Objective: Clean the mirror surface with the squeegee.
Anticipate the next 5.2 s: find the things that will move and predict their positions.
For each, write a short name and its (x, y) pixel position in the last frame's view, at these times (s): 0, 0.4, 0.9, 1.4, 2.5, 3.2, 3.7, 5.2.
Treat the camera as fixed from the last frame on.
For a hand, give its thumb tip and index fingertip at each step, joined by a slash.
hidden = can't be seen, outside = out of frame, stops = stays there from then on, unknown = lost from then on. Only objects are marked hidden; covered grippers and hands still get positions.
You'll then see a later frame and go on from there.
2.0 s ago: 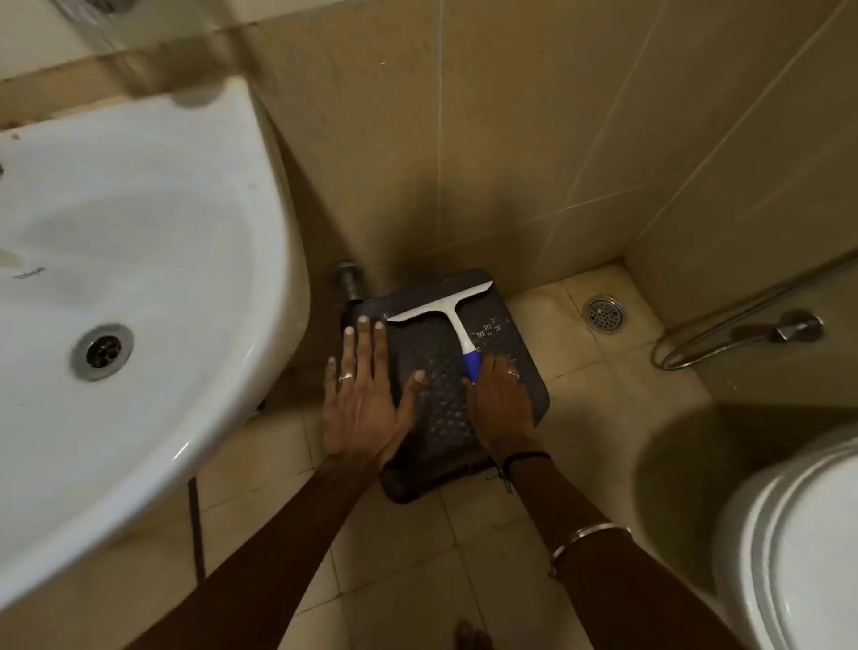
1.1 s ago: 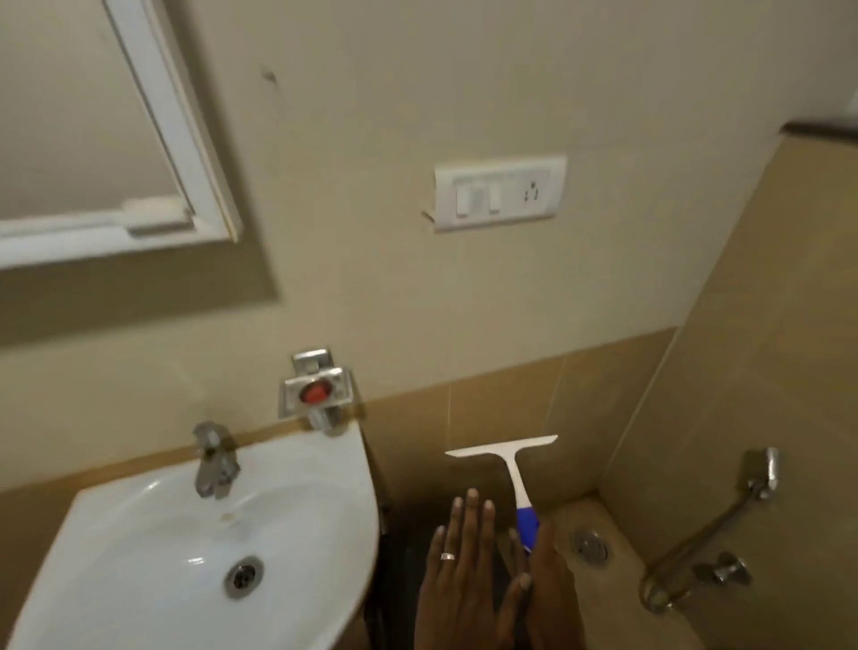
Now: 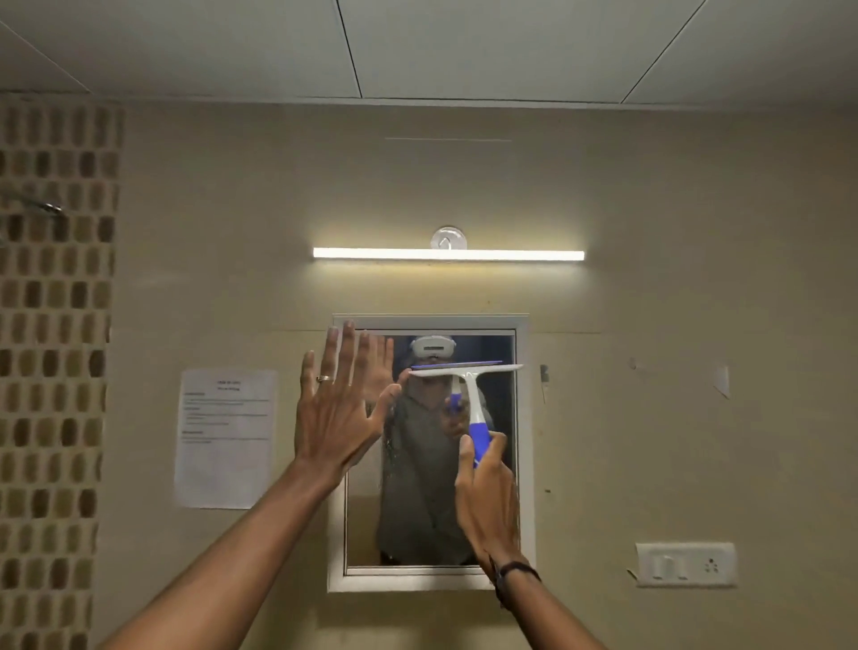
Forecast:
white squeegee with blue handle: (476, 406) (449, 369) (450, 394) (461, 383) (434, 374) (424, 442) (404, 388) (395, 487)
left hand: (394, 386)/(360, 333) (356, 393)/(330, 343) (362, 400)/(338, 352) (376, 394)/(349, 345) (354, 393)/(324, 347) (326, 402)/(297, 356) (313, 406)/(283, 360) (297, 433)/(270, 390)
right hand: (464, 443)/(478, 438) (435, 392)/(453, 385) (435, 426)/(457, 410) (449, 411)/(468, 399) (423, 401)/(442, 391) (411, 477)/(430, 462) (392, 416)/(411, 407) (383, 525)/(403, 510)

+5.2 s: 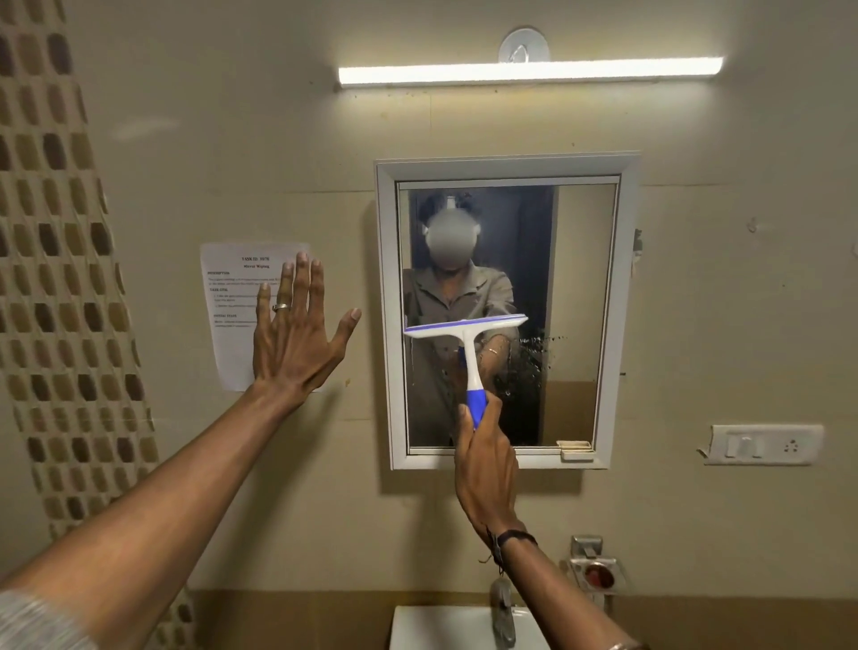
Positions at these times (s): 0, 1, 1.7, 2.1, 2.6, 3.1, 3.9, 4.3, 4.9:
white squeegee with blue handle: (472, 370) (481, 389) (535, 333) (538, 413) (564, 314) (562, 394) (566, 407) (560, 429) (495, 357)
left hand: (351, 311)/(310, 260) (357, 308)/(316, 256) (374, 301)/(332, 249) (387, 313)/(346, 260) (392, 303)/(349, 251) (392, 310)/(351, 261) (397, 312)/(356, 263) (387, 315)/(345, 267) (356, 323)/(312, 272)
right hand: (463, 411)/(480, 394) (478, 435)/(492, 415) (528, 373)/(545, 361) (529, 458)/(543, 437) (556, 348)/(570, 347) (553, 437)/(566, 421) (559, 446)/(569, 434) (553, 469)/(565, 456) (493, 395)/(514, 375)

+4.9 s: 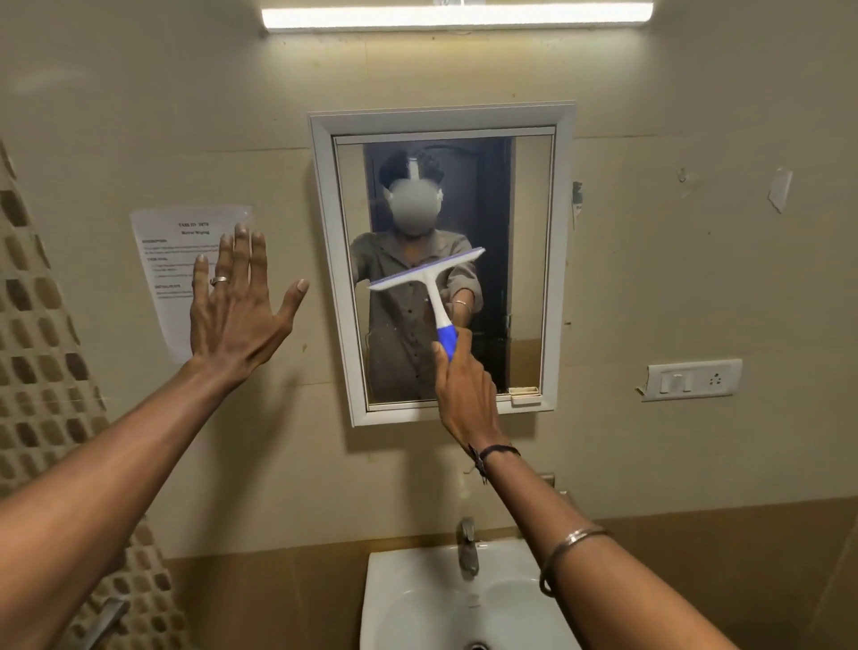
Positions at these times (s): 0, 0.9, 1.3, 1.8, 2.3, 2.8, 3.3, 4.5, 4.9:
white squeegee with blue handle: (440, 310) (419, 318) (423, 367) (438, 404) (468, 351) (476, 413) (514, 289) (503, 406) (486, 395)
left hand: (298, 282)/(249, 232) (296, 294)/(248, 248) (282, 305)/(234, 261) (281, 311)/(233, 266) (280, 306)/(227, 259) (289, 315)/(239, 271) (288, 312)/(240, 272) (290, 320)/(240, 278) (293, 309)/(243, 267)
right hand: (438, 345)/(459, 326) (421, 355)/(436, 338) (421, 407)/(435, 394) (440, 442)/(453, 428) (460, 387)/(472, 382) (469, 449)/(483, 441) (506, 323)/(516, 325) (492, 442)/(504, 435) (480, 431)/(487, 427)

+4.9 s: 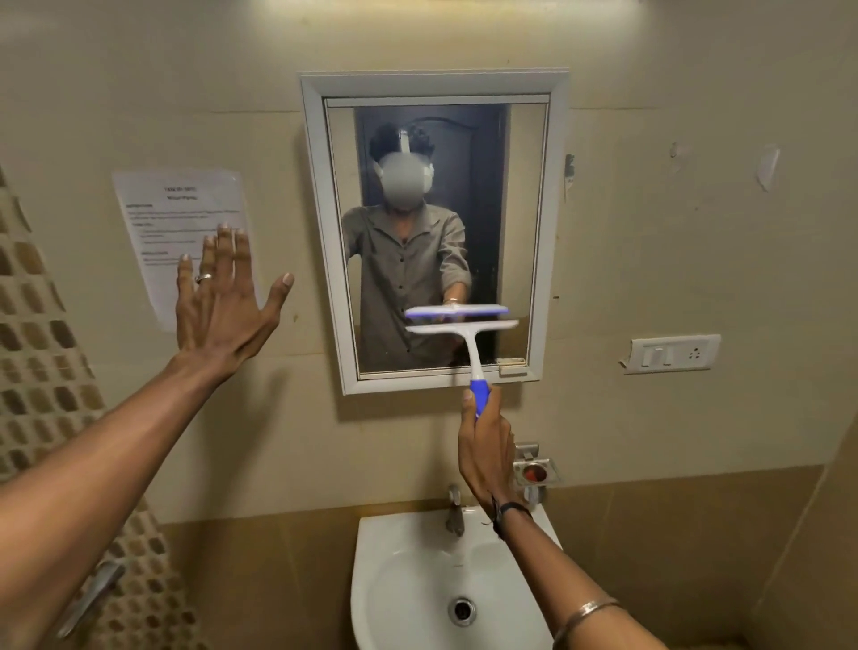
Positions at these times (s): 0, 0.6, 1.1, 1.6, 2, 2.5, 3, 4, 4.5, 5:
white squeegee with blue handle: (475, 362) (439, 377) (421, 378) (444, 403) (490, 373) (503, 314) (500, 336) (496, 163) (487, 311) (488, 393)
left hand: (285, 274)/(233, 230) (274, 288)/(223, 244) (274, 284)/(222, 242) (276, 291)/(225, 249) (284, 290)/(233, 251) (291, 289)/(242, 250) (284, 296)/(236, 251) (272, 288)/(214, 243) (278, 307)/(228, 270) (277, 308)/(227, 270)
right hand: (468, 395)/(475, 393) (430, 413)/(444, 405) (416, 412)/(429, 406) (441, 433)/(453, 432) (481, 403)/(488, 402) (495, 346)/(499, 344) (492, 368)/(499, 362) (486, 197)/(499, 198) (478, 345)/(487, 339) (483, 421)/(491, 423)

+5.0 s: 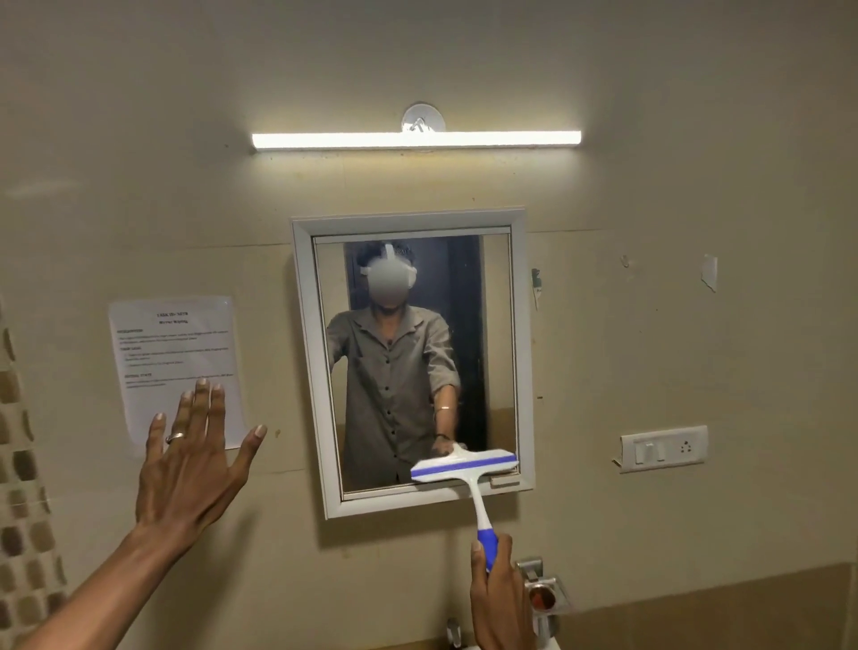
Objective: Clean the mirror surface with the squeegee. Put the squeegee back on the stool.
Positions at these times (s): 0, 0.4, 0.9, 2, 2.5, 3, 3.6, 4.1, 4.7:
white squeegee with blue handle: (480, 511) (441, 295) (436, 312) (405, 385) (418, 485) (460, 527) (539, 546) (626, 579) outside
left hand: (258, 435)/(210, 396) (236, 432)/(184, 396) (209, 445)/(157, 414) (208, 468)/(158, 440) (215, 468)/(163, 432) (247, 475)/(202, 443) (372, 472)/(333, 433) (539, 555)/(500, 503) outside
right hand: (477, 546)/(486, 546) (431, 326)/(444, 321) (425, 346)/(444, 334) (394, 422)/(417, 404) (408, 530)/(427, 513) (452, 568)/(461, 570) (537, 589)/(540, 586) (627, 622)/(635, 634) outside

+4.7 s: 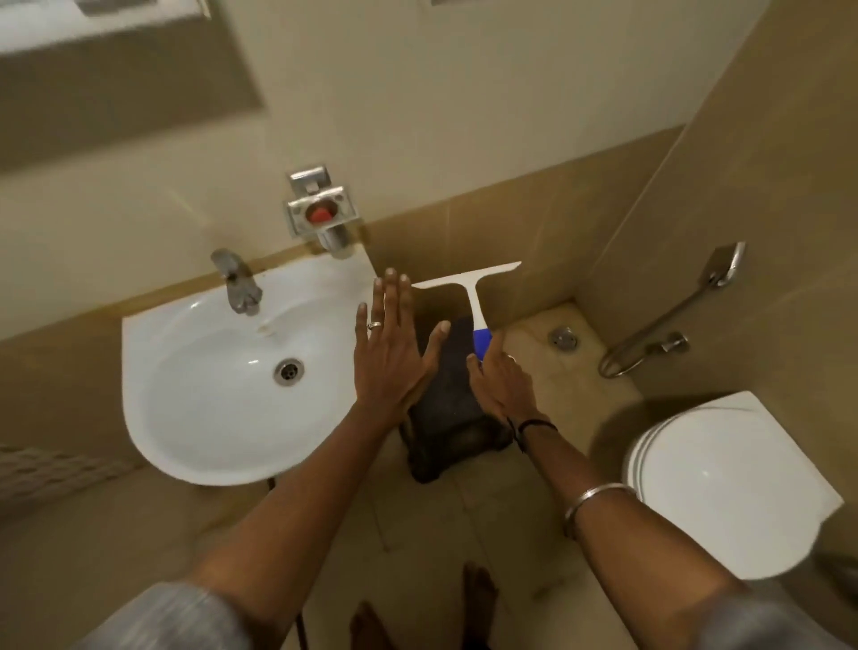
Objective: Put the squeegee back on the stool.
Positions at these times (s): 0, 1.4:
white squeegee with blue handle: (477, 312) (461, 352)
left hand: (443, 324)/(402, 278) (439, 372)/(407, 350)
right hand: (472, 351)/(496, 334) (459, 377)/(471, 362)

